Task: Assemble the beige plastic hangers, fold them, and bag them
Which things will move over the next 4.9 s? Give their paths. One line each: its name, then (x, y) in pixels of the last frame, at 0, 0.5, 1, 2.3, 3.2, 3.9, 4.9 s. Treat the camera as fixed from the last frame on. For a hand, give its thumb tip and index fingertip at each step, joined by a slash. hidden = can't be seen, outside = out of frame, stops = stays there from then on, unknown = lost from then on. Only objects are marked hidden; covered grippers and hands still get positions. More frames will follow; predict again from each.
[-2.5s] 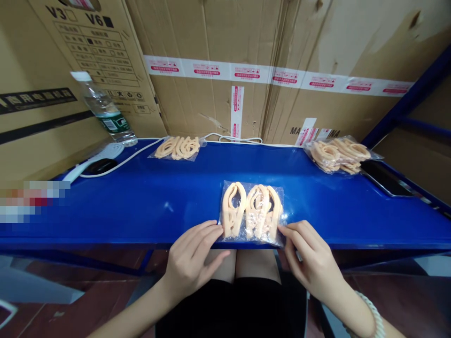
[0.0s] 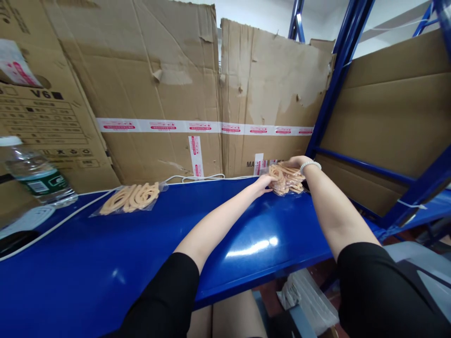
clear plastic bag: (130, 198) (130, 198) (130, 198) (188, 213) (202, 229) (206, 221) (206, 231)
left hand: (280, 174)/(279, 175) (281, 175)/(279, 174) (195, 193)/(203, 186) (184, 220)/(177, 197) (188, 225)/(193, 208) (184, 240)/(200, 235) (185, 223)/(175, 226)
right hand: (282, 156)/(285, 153) (281, 159)/(285, 160) (217, 171)/(215, 171) (208, 202)/(212, 202) (212, 209)/(218, 206) (219, 203)/(210, 200) (243, 212)/(230, 221)

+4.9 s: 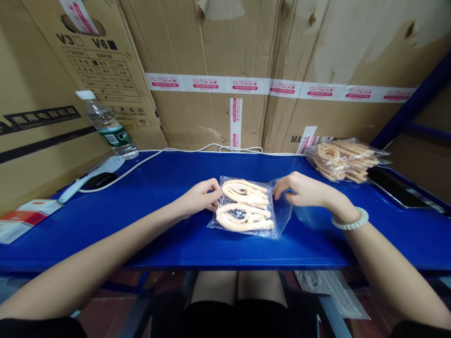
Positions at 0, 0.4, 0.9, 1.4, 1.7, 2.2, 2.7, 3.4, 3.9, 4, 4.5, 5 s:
clear plastic bag: (248, 207) (249, 183) (255, 175) (252, 156) (241, 146) (196, 149) (186, 154) (179, 160) stops
beige folding hanger: (244, 219) (245, 190) (258, 185) (275, 194) (282, 210) (282, 210) (282, 210) (270, 204) (254, 165) (254, 164) (260, 167) (261, 169)
beige folding hanger: hidden hidden hidden (258, 179) (254, 190) (254, 190) (254, 190) (253, 191) (244, 160) stops
beige folding hanger: hidden hidden hidden (264, 172) (269, 179) (269, 179) (269, 179) (265, 177) (249, 152) stops
left hand: (228, 194)/(218, 195) (230, 166)/(220, 168) (247, 141)/(240, 143) (252, 123)/(244, 123) (238, 113)/(232, 114) (169, 139)/(167, 137) (155, 152)/(147, 142) (254, 212)/(257, 178) (247, 167)/(246, 152) (247, 165)/(247, 150) (244, 193)/(254, 182) (243, 194)/(254, 185)
right hand: (291, 196)/(274, 202) (270, 182)/(260, 176) (270, 171)/(262, 173) (271, 172)/(264, 174) (271, 172)/(265, 172) (276, 165)/(272, 169) (275, 164)/(273, 169) (265, 219)/(264, 181) (250, 172)/(249, 153) (249, 170)/(249, 150) (264, 177)/(272, 159) (270, 171)/(272, 170)

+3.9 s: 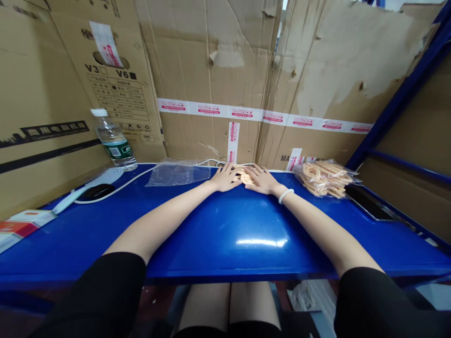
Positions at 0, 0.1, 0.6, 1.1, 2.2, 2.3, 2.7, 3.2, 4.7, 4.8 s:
beige folding hanger: (247, 180) (247, 179) (253, 182) (254, 184) (234, 191) (232, 190) (233, 195) (237, 213) (230, 223) (231, 223)
small beige hanger end piece: hidden hidden hidden hidden hidden hidden (274, 177) (269, 183) (268, 206) (269, 208)
left hand: (241, 182)/(241, 169) (241, 180)/(241, 167) (239, 206)/(248, 196) (238, 207)/(248, 198) (235, 190)/(231, 189) (233, 188)/(229, 188) (235, 190)/(232, 195) (242, 200)/(239, 212) (248, 208)/(240, 220) (248, 208)/(242, 220)
right hand: (244, 187)/(243, 170) (243, 185)/(243, 167) (256, 192)/(263, 176) (262, 186)/(264, 186) (259, 193)/(263, 196) (260, 192)/(264, 196) (262, 190)/(266, 189) (257, 198)/(259, 198) (259, 208)/(252, 215) (258, 209)/(252, 216)

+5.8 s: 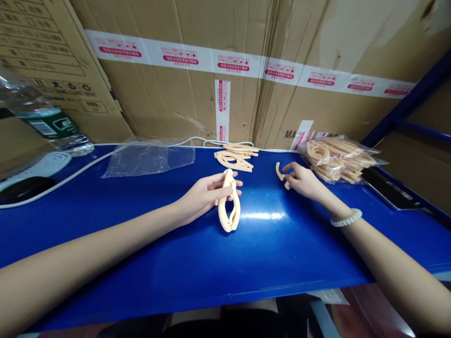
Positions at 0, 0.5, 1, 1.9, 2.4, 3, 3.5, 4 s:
beige folding hanger: (228, 202) (230, 197) (231, 194) (228, 193) (221, 191) (219, 189) (220, 190) (223, 186)
curved beige hanger arm: hidden hidden hidden (267, 195) (273, 180) (263, 177) stops
beige hanger hook: hidden hidden (236, 195) (238, 192) (230, 191) (229, 188) stops
left hand: (235, 188)/(238, 174) (237, 183)/(239, 179) (237, 184)/(237, 190) (238, 182)/(233, 192) (229, 171)/(224, 187) (226, 170)/(224, 184) (223, 176)/(222, 187) (224, 177)/(229, 177)
right hand: (286, 176)/(282, 171) (248, 214)/(237, 205) (246, 213)/(242, 212) (247, 207)/(256, 212) (267, 189)/(262, 190) (281, 181)/(267, 178) (279, 179)/(271, 177) (271, 186)/(260, 177)

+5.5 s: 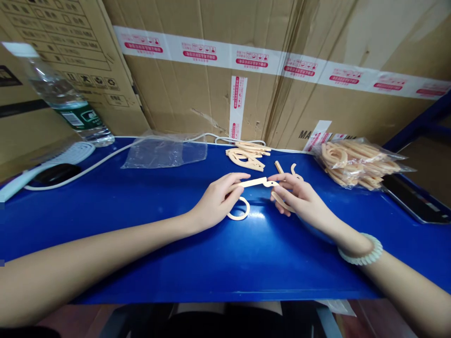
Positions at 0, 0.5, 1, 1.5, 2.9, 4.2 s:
beige folding hanger: (243, 191) (246, 204) (245, 204) (228, 201) (244, 191) (232, 197)
small beige hanger end piece: (279, 195) (285, 223) (274, 209) (308, 167) (297, 176) (297, 176)
beige hanger hook: (242, 210) (235, 219) (235, 222) (232, 212) (262, 190) (273, 185)
left hand: (244, 187)/(251, 180) (247, 202)/(247, 201) (251, 202)/(237, 210) (241, 180)/(242, 188) (234, 175)/(228, 158) (254, 214)/(249, 219)
right hand: (271, 187)/(268, 183) (261, 204)/(261, 215) (261, 206)/(268, 220) (297, 169)/(292, 172) (258, 214)/(255, 209) (263, 205)/(261, 200)

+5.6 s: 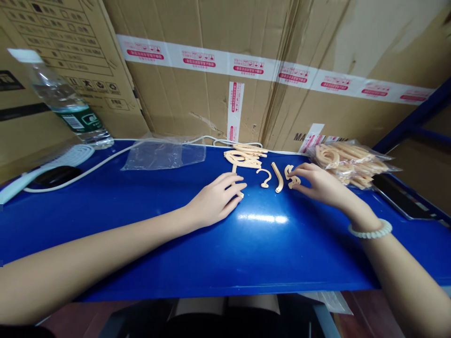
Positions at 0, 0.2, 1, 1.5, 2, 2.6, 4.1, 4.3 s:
beige folding hanger: (242, 160) (242, 160) (239, 159) (254, 152) (262, 193) (253, 190) (234, 225) (233, 226)
left hand: (241, 197)/(247, 191) (244, 206)/(248, 204) (240, 203)/(242, 192) (239, 203)/(244, 190) (240, 192)/(247, 181) (242, 182)/(239, 186) (252, 204)/(249, 215) (252, 205)/(243, 217)
right hand: (291, 184)/(286, 178) (293, 188)/(288, 187) (248, 167)/(249, 160) (271, 149)/(273, 145) (274, 179)/(271, 170) (271, 189)/(271, 190) (268, 202)/(257, 207) (269, 204)/(257, 209)

